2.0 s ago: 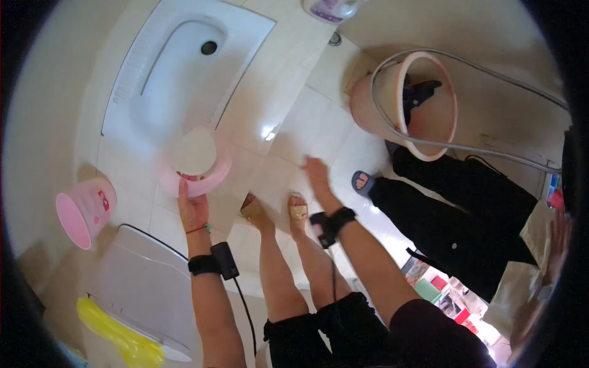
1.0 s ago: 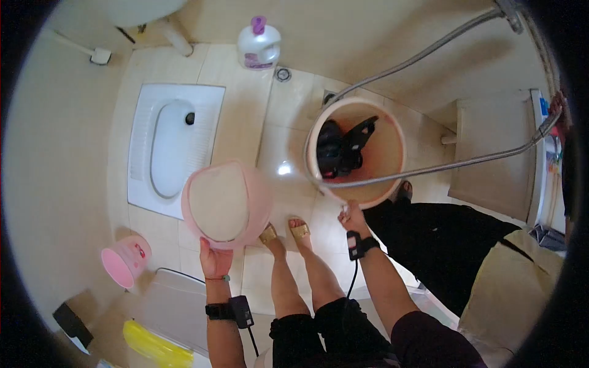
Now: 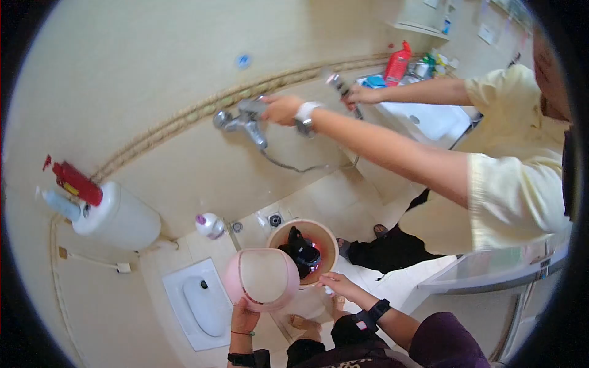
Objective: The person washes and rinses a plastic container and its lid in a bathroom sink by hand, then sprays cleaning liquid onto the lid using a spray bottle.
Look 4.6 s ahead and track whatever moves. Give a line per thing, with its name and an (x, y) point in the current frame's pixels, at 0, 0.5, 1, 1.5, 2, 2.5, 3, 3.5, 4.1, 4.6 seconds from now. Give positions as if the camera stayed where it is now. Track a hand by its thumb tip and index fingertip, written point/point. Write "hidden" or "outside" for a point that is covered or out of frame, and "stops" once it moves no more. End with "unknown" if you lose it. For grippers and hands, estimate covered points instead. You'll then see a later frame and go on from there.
pink and white plastic lid: (262, 279) (288, 257) (260, 213) (257, 187) (264, 185) (264, 181) (255, 184) (267, 195) (252, 188) (254, 179)
small white wipe: (328, 289) (336, 263) (300, 226) (279, 190) (275, 185) hidden hidden hidden hidden hidden
left hand: (241, 298)/(248, 283) (269, 277)/(276, 264) (247, 215)/(247, 210) (261, 180)/(264, 180) (273, 181)/(273, 182) (274, 185)/(274, 185) (272, 191)/(271, 194) (273, 203)/(272, 204) (257, 193)/(258, 194) (264, 180)/(264, 181)
right hand: (321, 277)/(317, 280) (329, 248)/(322, 251) (296, 210)/(293, 216) (277, 195)/(278, 182) (278, 190)/(277, 179) (274, 180)/(273, 175) (257, 185)/(260, 179) (267, 190)/(265, 185) (268, 185)/(267, 184) (266, 179)/(263, 173)

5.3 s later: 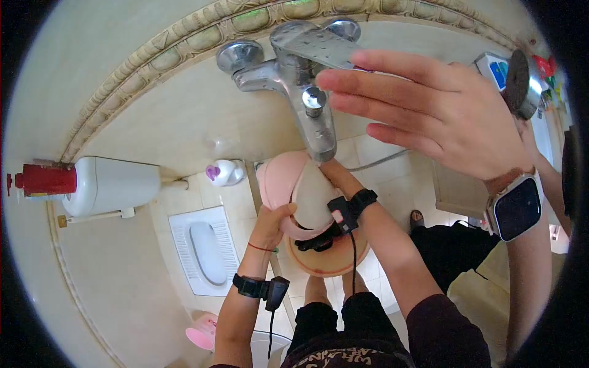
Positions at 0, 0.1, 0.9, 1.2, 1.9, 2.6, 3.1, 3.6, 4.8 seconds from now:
pink and white plastic lid: (294, 191) (294, 192) (294, 171) (291, 175) (303, 164) (310, 170) (281, 175) (297, 202) (305, 224)
chrome faucet lever: (318, 46) (318, 46) (318, 46) (318, 46) (318, 46) (323, 56) stops
left hand: (293, 203)/(291, 188) (292, 202)/(289, 186) (292, 165)/(296, 162) (278, 175)/(283, 168) (323, 177)/(317, 182) (319, 165)/(319, 166) (302, 189)/(301, 187) (307, 238)/(307, 227) (276, 206)/(279, 206)
right hand: (324, 148)/(312, 142) (349, 127)/(322, 124) (424, 87)/(366, 72) (326, 172)/(330, 160) (350, 173)/(349, 163) (373, 108)/(362, 66) (354, 188)/(348, 185) (285, 166)/(283, 155) (319, 166)/(320, 170)

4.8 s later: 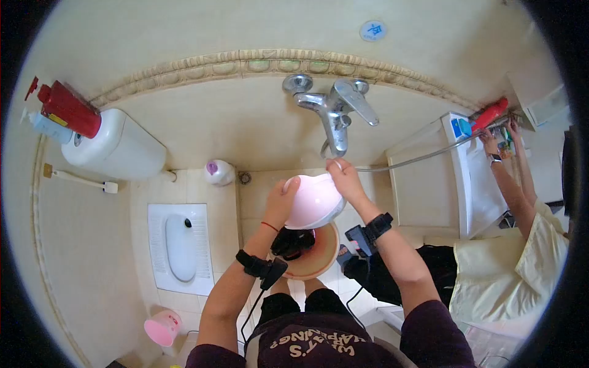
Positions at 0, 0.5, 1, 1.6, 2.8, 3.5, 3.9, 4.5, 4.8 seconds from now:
pink and white plastic lid: (313, 201) (307, 203) (301, 206) (309, 219) (288, 222) (222, 312) (232, 332) (223, 352) (225, 357)
small white wipe: hidden hidden hidden hidden (336, 204) (333, 313) hidden hidden hidden
left hand: (300, 183)/(295, 188) (277, 188)/(283, 194) (258, 194)/(270, 195) (303, 196)/(296, 199) (290, 232)/(287, 223) (217, 306)/(209, 298) (218, 334)/(217, 323) (214, 352)/(213, 343) (214, 356)/(213, 348)
right hand: (328, 164)/(326, 168) (334, 169)/(326, 171) (326, 174)/(322, 172) (306, 187)/(307, 187) (341, 191)/(333, 197) (342, 316)/(332, 310) (348, 343)/(345, 338) (360, 353)/(361, 347) (358, 351)/(359, 343)

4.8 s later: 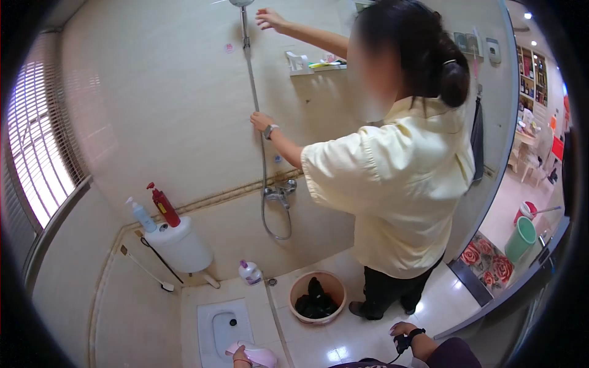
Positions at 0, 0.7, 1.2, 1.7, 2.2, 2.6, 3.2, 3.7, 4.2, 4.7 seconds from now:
pink and white plastic lid: (255, 355) (289, 325) (315, 296) (306, 288) (313, 275) (333, 260) (361, 234) (347, 206) (395, 166) (412, 166)
small white wipe: hidden (385, 323) (380, 304) (356, 288) (371, 278) (397, 224) (394, 186) stops
spray bottle with white and yellow trigger: (428, 143) (428, 143) (428, 143) (428, 143) (428, 143) (428, 143) (428, 143) (428, 143) (427, 148) (427, 155)
left hand: (244, 348)/(245, 348) (277, 315)/(278, 315) (304, 284)/(305, 284) (298, 275)/(297, 276) (308, 266)/(309, 267) (328, 251)/(327, 252) (352, 223)/(352, 227) (342, 198)/(338, 201) (392, 160)/(385, 165) (411, 164)/(406, 167)
right hand: (388, 336)/(389, 332) (383, 327)/(379, 326) (380, 307)/(375, 304) (358, 292)/(352, 290) (371, 280)/(368, 278) (396, 228)/(394, 225) (394, 190)/(393, 185) (421, 166)/(424, 161) (428, 136)/(431, 134) (428, 144)/(428, 137)

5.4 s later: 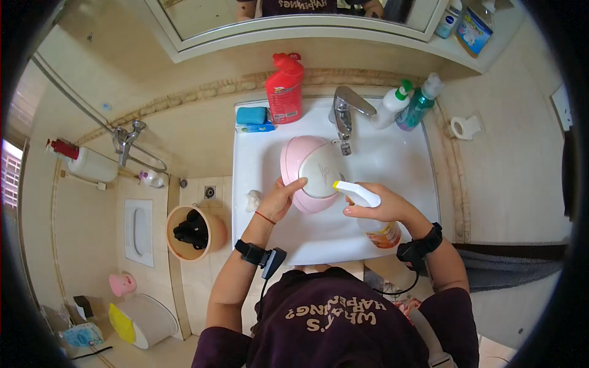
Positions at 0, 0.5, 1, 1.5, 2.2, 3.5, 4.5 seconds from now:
spray bottle with white and yellow trigger: (375, 218) (359, 206) (372, 198) (380, 194) (373, 205) (380, 214) (424, 204)
left hand: (304, 180)/(305, 169) (314, 196)/(315, 179) (311, 201)/(314, 181) (303, 204)/(309, 185) (290, 185)/(293, 170) (276, 185)/(287, 173) (289, 180)/(293, 171)
right hand: (349, 214)/(347, 198) (333, 196)/(334, 185) (347, 179)/(346, 172) (353, 180)/(352, 173) (348, 190)/(349, 186) (361, 197)/(359, 195) (416, 182)/(418, 176)

